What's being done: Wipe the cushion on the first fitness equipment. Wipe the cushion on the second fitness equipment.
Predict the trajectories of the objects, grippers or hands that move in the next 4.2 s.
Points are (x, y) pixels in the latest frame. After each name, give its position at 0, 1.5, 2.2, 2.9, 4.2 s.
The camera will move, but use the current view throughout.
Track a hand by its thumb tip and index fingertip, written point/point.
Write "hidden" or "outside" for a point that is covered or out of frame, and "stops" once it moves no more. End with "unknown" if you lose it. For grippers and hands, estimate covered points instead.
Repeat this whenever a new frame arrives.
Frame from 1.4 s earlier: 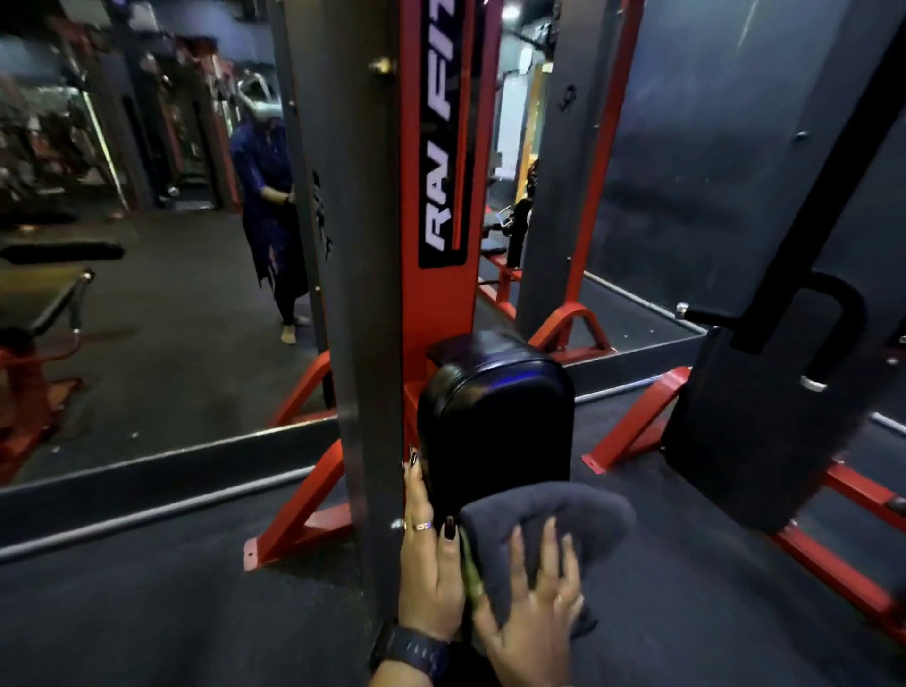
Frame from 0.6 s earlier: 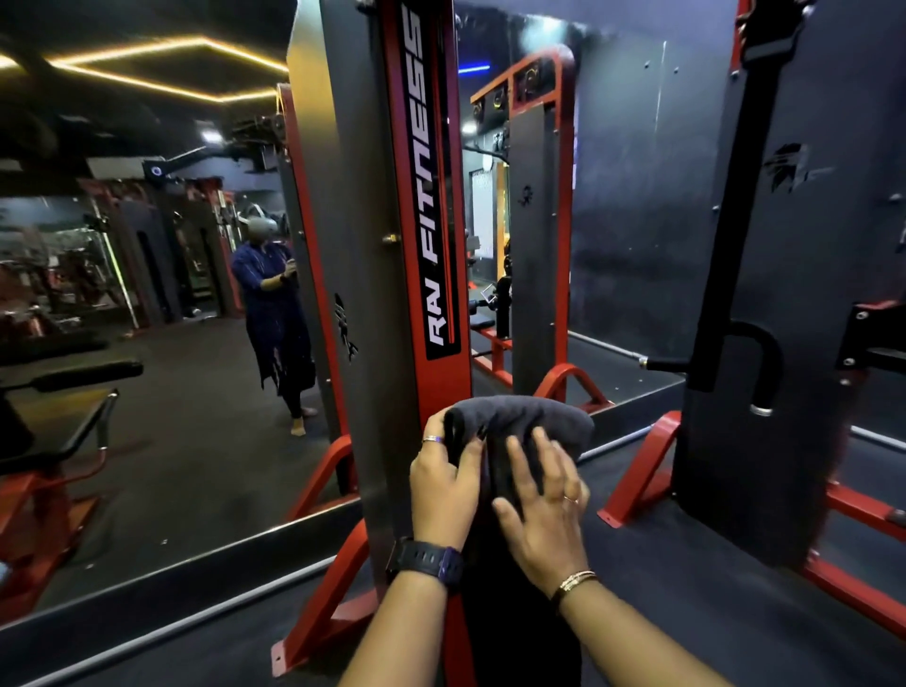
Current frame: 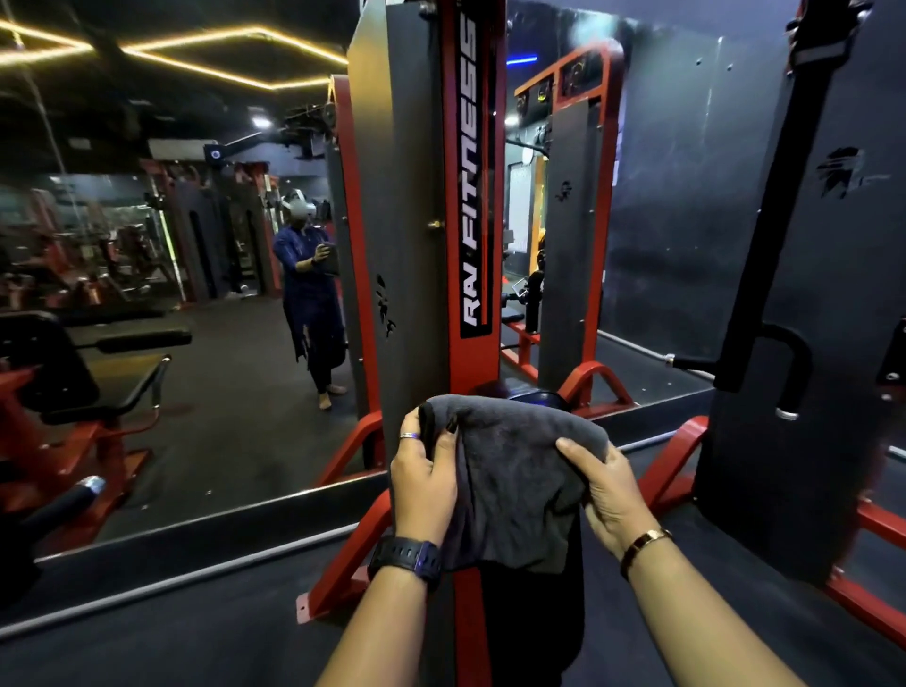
gray microfiber cloth: (510, 479) hidden outside outside outside
right hand: (547, 446)/(557, 427) outside outside outside outside

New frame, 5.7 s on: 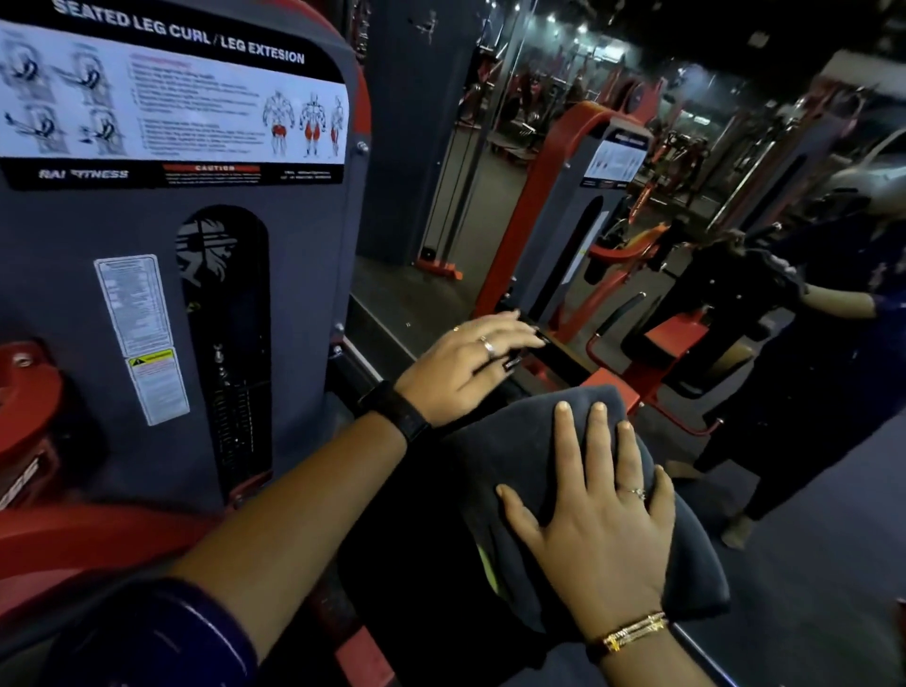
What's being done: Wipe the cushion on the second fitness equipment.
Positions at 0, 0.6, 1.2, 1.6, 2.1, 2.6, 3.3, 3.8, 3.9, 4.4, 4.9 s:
gray microfiber cloth: (573, 503) (583, 496) (555, 562) (573, 489) (480, 554) (517, 550) (603, 531) (541, 460) (553, 500) (504, 541) (470, 588)
left hand: (506, 355)/(535, 336) (508, 368)/(531, 368) (511, 372)/(533, 370) (514, 375)/(531, 369) (507, 373)/(531, 371) (511, 371)/(532, 370) (451, 383)/(454, 346) (404, 438)/(405, 403) (405, 437)/(406, 401) (405, 439)/(409, 405) (392, 455)/(400, 433)
right hand: (513, 486)/(574, 415) (485, 511)/(495, 432) (501, 565)/(476, 508) (554, 449)/(575, 398) (443, 574)/(433, 525) (463, 548)/(446, 492) (589, 524)/(603, 469) (499, 444)/(490, 392) (510, 510)/(492, 456) (460, 552)/(442, 496) (439, 593)/(420, 539)

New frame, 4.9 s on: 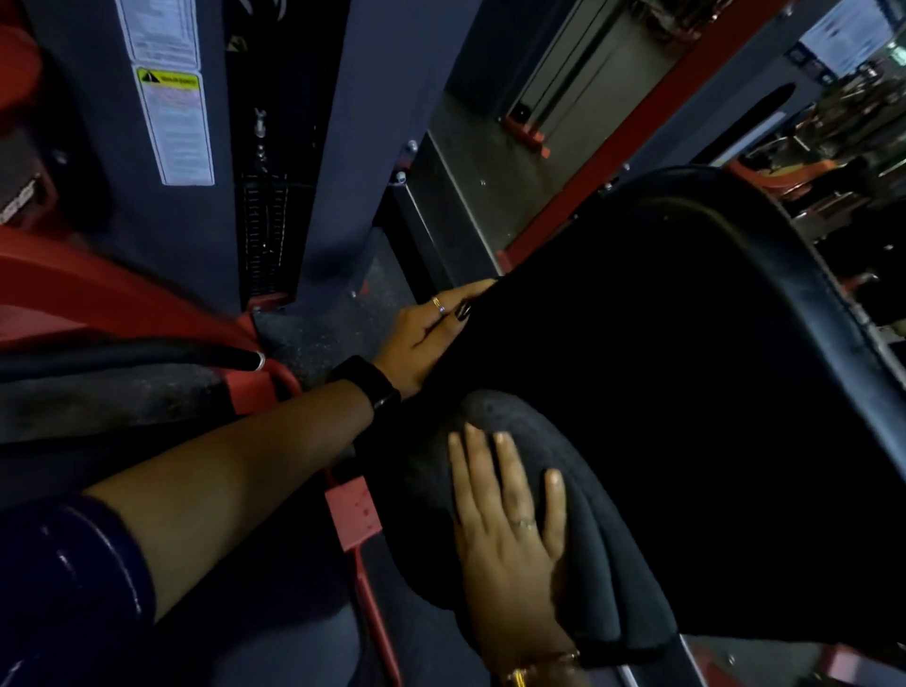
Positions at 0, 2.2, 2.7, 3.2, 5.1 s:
gray microfiber cloth: (538, 517) (547, 556) (688, 563) outside hidden
left hand: (468, 311)/(485, 286) (517, 316)/(521, 261) unknown
right hand: (491, 506)/(485, 432) (504, 563)/(483, 486) unknown

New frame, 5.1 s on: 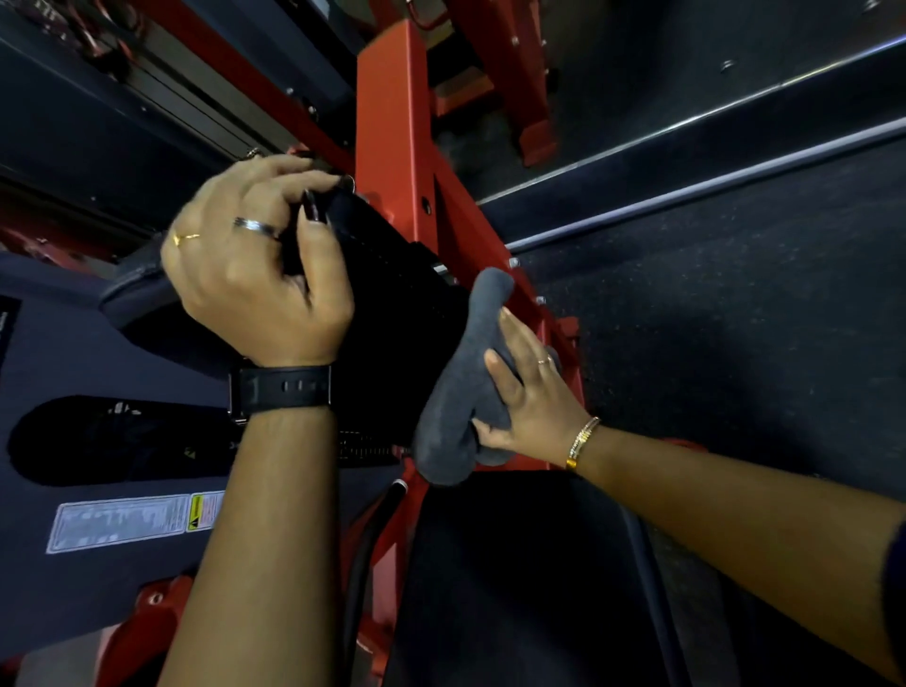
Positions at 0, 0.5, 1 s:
gray microfiber cloth: hidden (472, 388) (447, 367)

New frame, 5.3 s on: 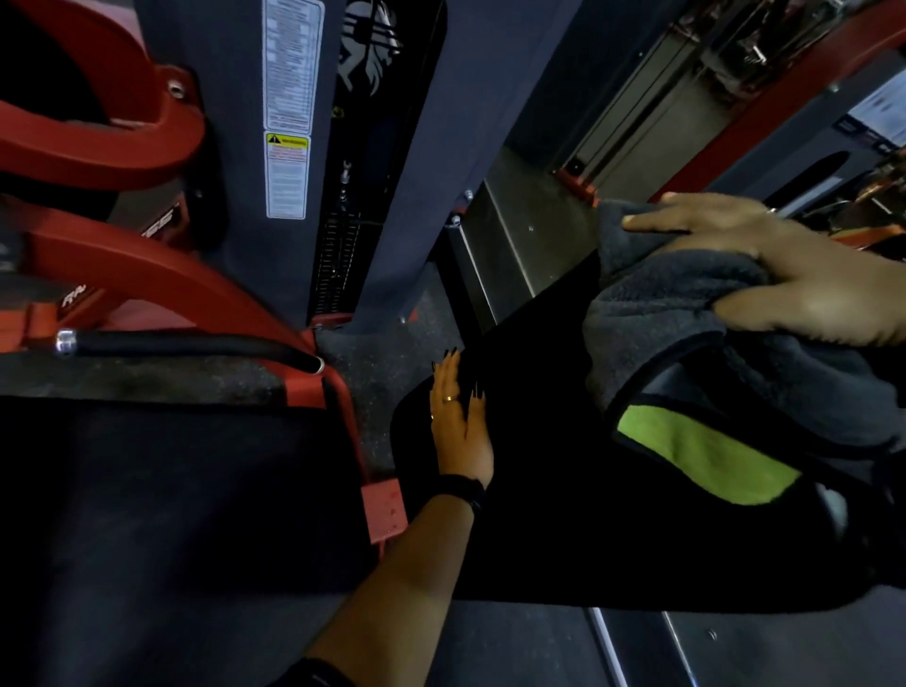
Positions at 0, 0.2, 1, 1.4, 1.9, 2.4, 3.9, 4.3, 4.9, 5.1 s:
gray microfiber cloth: hidden hidden (700, 337) (689, 345) (600, 337) (574, 361) (746, 408) (788, 466) (826, 483) (805, 533)

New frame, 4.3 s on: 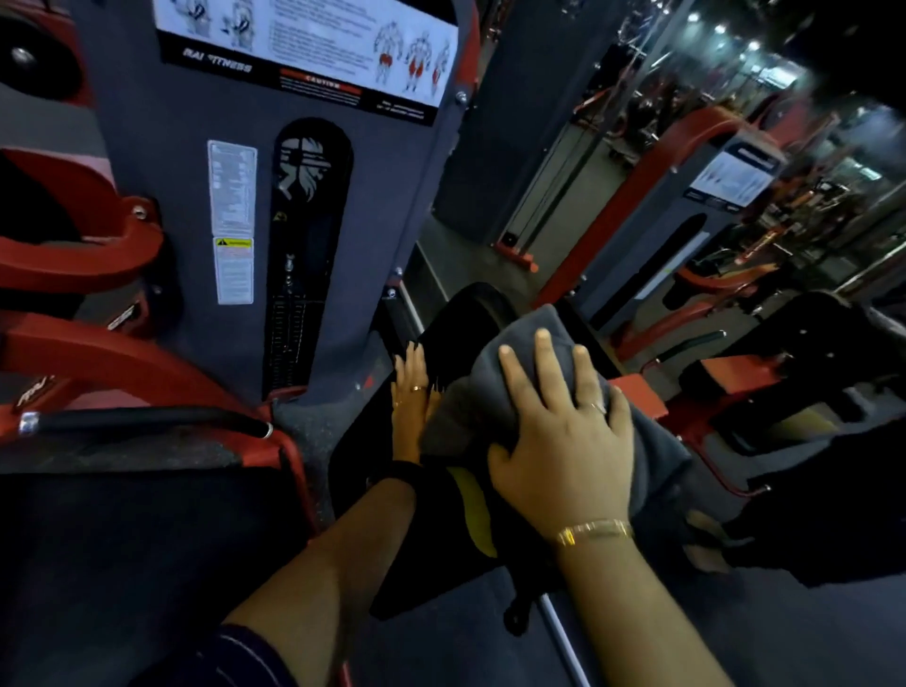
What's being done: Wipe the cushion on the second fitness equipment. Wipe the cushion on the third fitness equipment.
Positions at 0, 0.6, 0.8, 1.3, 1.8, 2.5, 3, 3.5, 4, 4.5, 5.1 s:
gray microfiber cloth: (545, 425) (556, 429) (554, 466) (522, 528) (555, 488) (545, 482) (438, 377) hidden hidden hidden hidden
left hand: (450, 379)/(416, 344) (503, 346)/(511, 292) (535, 347)/(568, 334) (522, 413)/(562, 380) (492, 489)/(506, 458) (476, 349)/(494, 318) (348, 325)/(315, 208) unknown
right hand: (490, 443)/(507, 353) (530, 468)/(580, 375) (520, 502)/(596, 423) (438, 557)/(519, 499) (505, 517)/(636, 490) (700, 438)/(693, 434) (585, 235)/(562, 251) unknown

